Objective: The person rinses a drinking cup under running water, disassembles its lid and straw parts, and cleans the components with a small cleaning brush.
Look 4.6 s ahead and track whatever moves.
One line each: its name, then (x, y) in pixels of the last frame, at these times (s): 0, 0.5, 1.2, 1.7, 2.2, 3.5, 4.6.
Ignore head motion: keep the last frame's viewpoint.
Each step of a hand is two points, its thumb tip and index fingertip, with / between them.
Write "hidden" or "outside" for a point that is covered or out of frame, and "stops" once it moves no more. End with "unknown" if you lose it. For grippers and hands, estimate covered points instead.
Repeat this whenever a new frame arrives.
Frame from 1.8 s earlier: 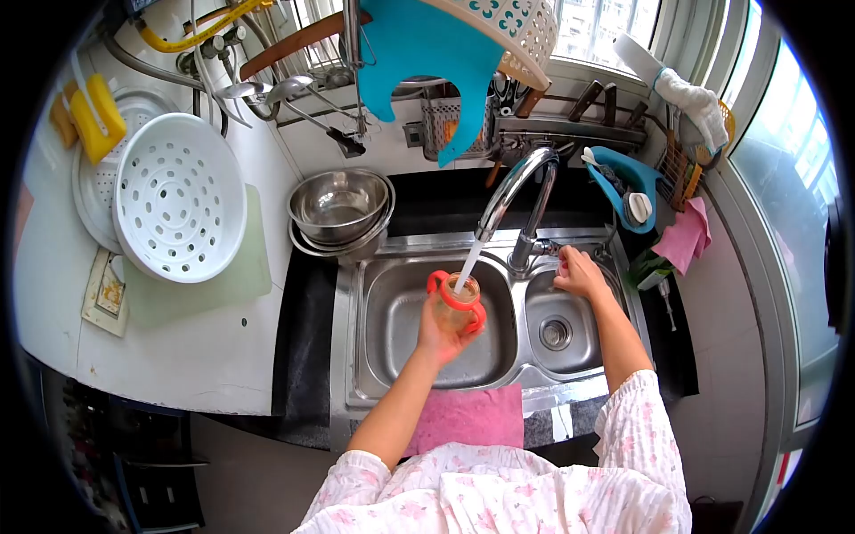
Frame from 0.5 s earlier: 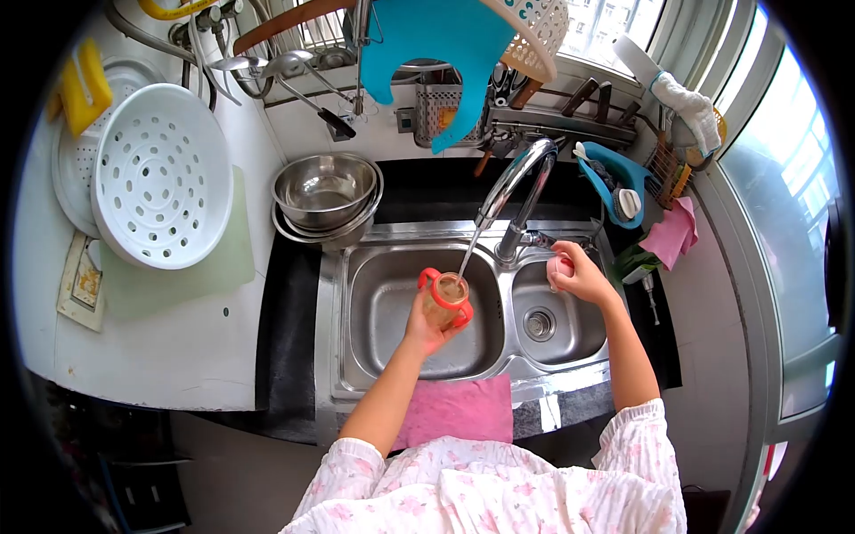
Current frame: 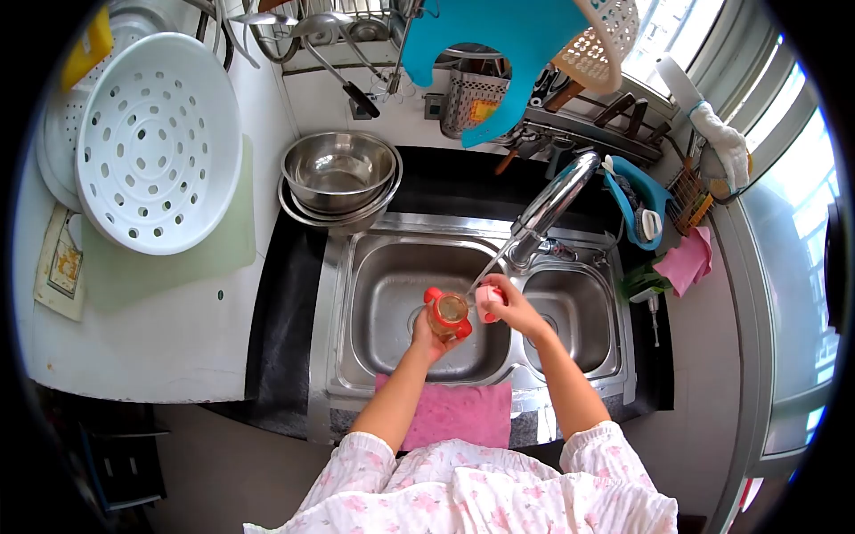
clear cup with red handles: (448, 314) (459, 333) stops
pink flip-top cup lid: (489, 302) (477, 321) (468, 303) (464, 303) (456, 293) (463, 294) (459, 301)
left hand: (431, 304)/(450, 303) (446, 321)/(458, 324) (466, 318)/(458, 292) (467, 310)/(461, 290) (452, 290)/(455, 282) (461, 293)/(464, 281) (455, 305)/(455, 293)
right hand: (487, 305)/(484, 282) (468, 321)/(477, 306) (466, 292)/(467, 291) (467, 286)/(466, 283) (467, 282)/(470, 279) (474, 278)/(480, 283) (466, 287)/(476, 290)

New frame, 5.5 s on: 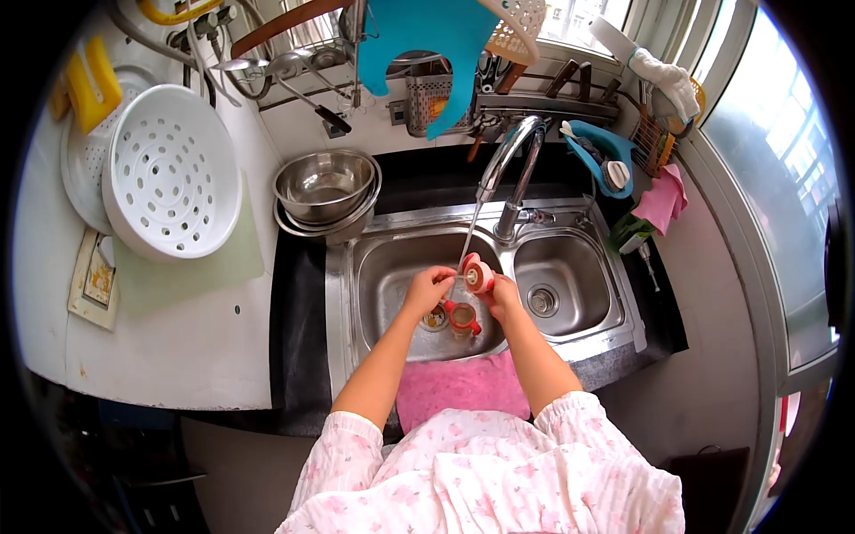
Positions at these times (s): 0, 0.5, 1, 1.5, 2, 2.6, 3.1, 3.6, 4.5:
pink flip-top cup lid: (477, 275) (481, 285) (478, 287) (475, 287) (473, 287) (470, 284) (459, 273) (466, 274) (466, 271)
clear straw with white weighted end: (470, 278) (476, 282) (473, 285) (470, 285) (469, 285) (467, 283) (452, 271) (458, 275) (458, 279)
left hand: (452, 280)/(452, 276) (465, 268)/(463, 258) (465, 273)/(460, 265) (465, 270)/(460, 262) (465, 270)/(460, 261) (451, 275)/(448, 270) (456, 268)/(453, 261) (457, 276)/(455, 264) (466, 286)/(458, 268)
right hand: (490, 269)/(484, 271) (493, 282)/(486, 282) (489, 288)/(482, 288) (486, 288)/(480, 287) (484, 289)/(480, 288) (481, 288)/(477, 285) (464, 274)/(462, 271) (474, 270)/(473, 269) (463, 263)/(461, 264)

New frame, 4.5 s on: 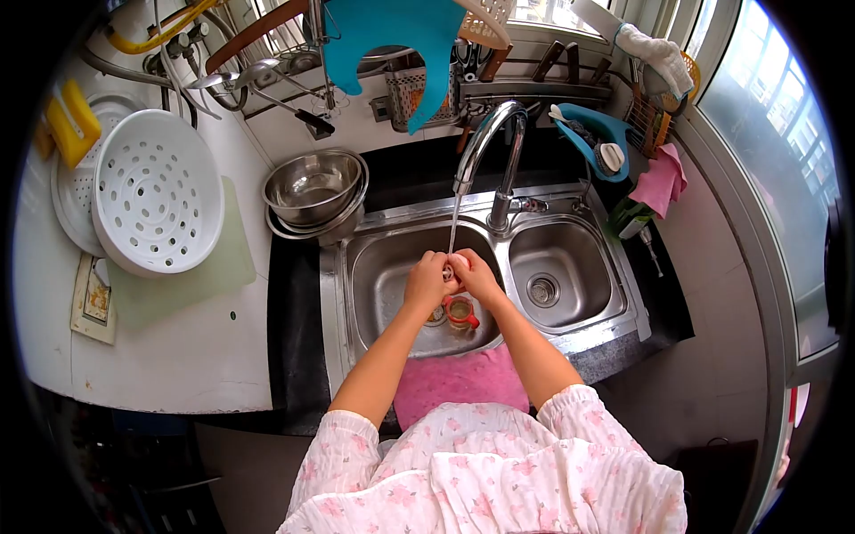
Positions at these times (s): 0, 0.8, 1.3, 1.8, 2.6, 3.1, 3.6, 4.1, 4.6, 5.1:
pink flip-top cup lid: (456, 266) (457, 259) (458, 258) (459, 254) (460, 255) (456, 256) (456, 257) (454, 265) (456, 264) (433, 269)
clear straw with white weighted end: (448, 274) (429, 272) (429, 269) hidden hidden hidden hidden hidden hidden (423, 292)
left hand: (455, 281)/(447, 263) (426, 264)/(434, 260) (442, 266)/(439, 260) (447, 254)/(448, 253) (447, 259)/(447, 254) (447, 258)/(445, 251) (445, 263)/(447, 251) (442, 272)/(442, 263) (441, 262)/(438, 258) (421, 267)/(426, 270)
right hand: (452, 257)/(451, 258) (457, 251)/(453, 248) (457, 247)/(456, 242) (458, 244)/(456, 240) (460, 242)/(458, 240) (455, 242)/(453, 239) (453, 244)/(450, 243) (453, 251)/(451, 254) (461, 250)/(457, 253) (430, 279)/(434, 255)

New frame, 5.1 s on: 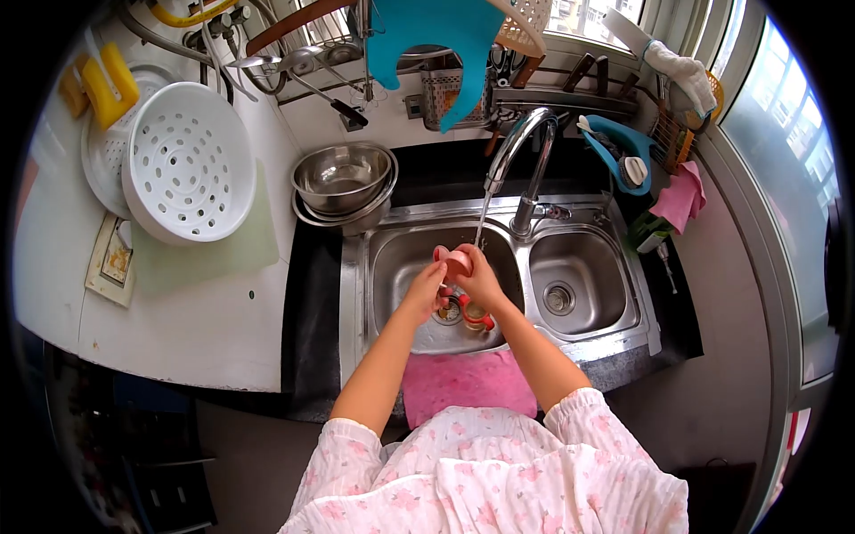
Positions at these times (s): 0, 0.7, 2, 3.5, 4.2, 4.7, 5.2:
pink flip-top cup lid: (456, 266) (463, 273) (428, 274) (450, 268) (445, 262) (436, 269) (399, 309)
clear straw with white weighted end: (444, 287) hidden (470, 233) (477, 244) (473, 235) (475, 245) (471, 285)
left hand: (444, 263)/(449, 266) (454, 252)/(472, 270) (410, 263)/(432, 268) (446, 264)/(460, 254) (441, 251)/(448, 255) (433, 258)/(439, 259) (391, 310)/(393, 299)
right hand: (452, 276)/(458, 253) (470, 247)/(475, 256) (472, 236)/(465, 248) (482, 244)/(473, 255) (469, 236)/(470, 244) (470, 245)/(463, 247) (464, 287)/(467, 280)

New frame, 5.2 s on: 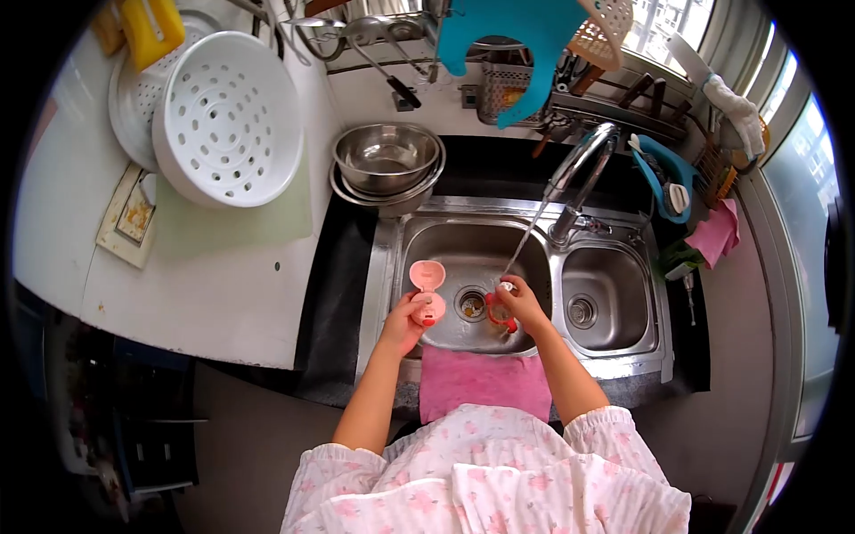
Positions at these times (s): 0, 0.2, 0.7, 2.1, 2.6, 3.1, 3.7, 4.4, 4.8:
pink flip-top cup lid: (427, 300) (385, 302) (369, 288) (368, 299) stops
clear straw with white weighted end: (505, 287) (499, 293) (492, 281) (414, 276) (423, 281) (432, 286) (491, 272) (508, 262) (510, 259)
thin straw cleaning brush: hidden hidden hidden hidden hidden hidden (551, 330) (522, 243) (526, 238)
left hand: (422, 301)/(425, 290) (383, 309)/(381, 293) (371, 302)/(363, 288) (420, 279)/(417, 270) unknown
right hand: (498, 288)/(501, 281) (490, 293)/(492, 288) (485, 284)/(489, 278) outside unknown

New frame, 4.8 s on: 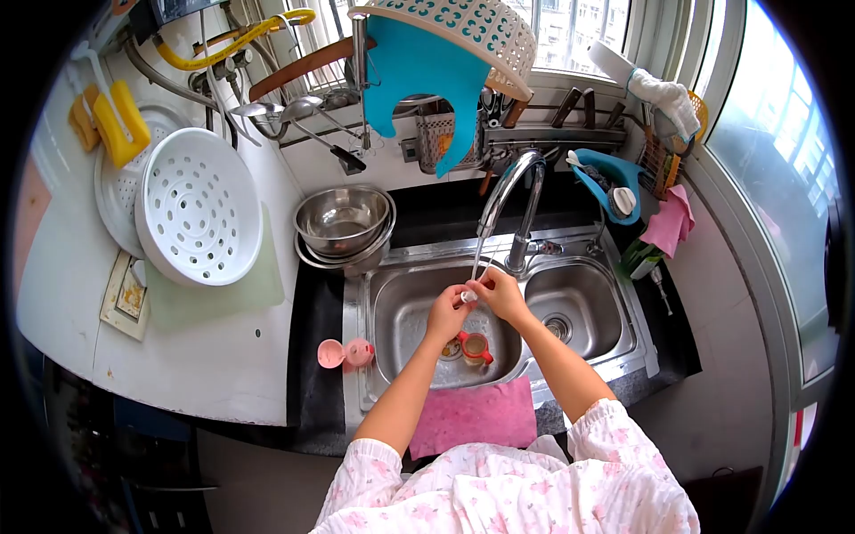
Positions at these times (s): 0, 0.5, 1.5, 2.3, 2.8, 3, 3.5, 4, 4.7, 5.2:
thin straw cleaning brush: (481, 274) (477, 272) (479, 265) (479, 264) (479, 270) (479, 268) (500, 269) (490, 263) stops
left hand: (474, 303)/(467, 291) (472, 305)/(466, 293) (474, 301)/(470, 287) (469, 301)/(472, 297) (466, 293)/(469, 289) (465, 288)/(468, 291) (461, 301)/(463, 310) (457, 300)/(462, 309) (461, 296)/(467, 304) (463, 293)/(470, 302)
right hand: (474, 283)/(480, 287) (475, 269)/(481, 272) (476, 263)/(487, 266) (477, 259)/(486, 267) (474, 263)/(484, 273) (479, 256)/(484, 267) (503, 245)/(499, 255) (496, 243)/(496, 255) (496, 246)/(495, 257) (494, 250)/(493, 259)

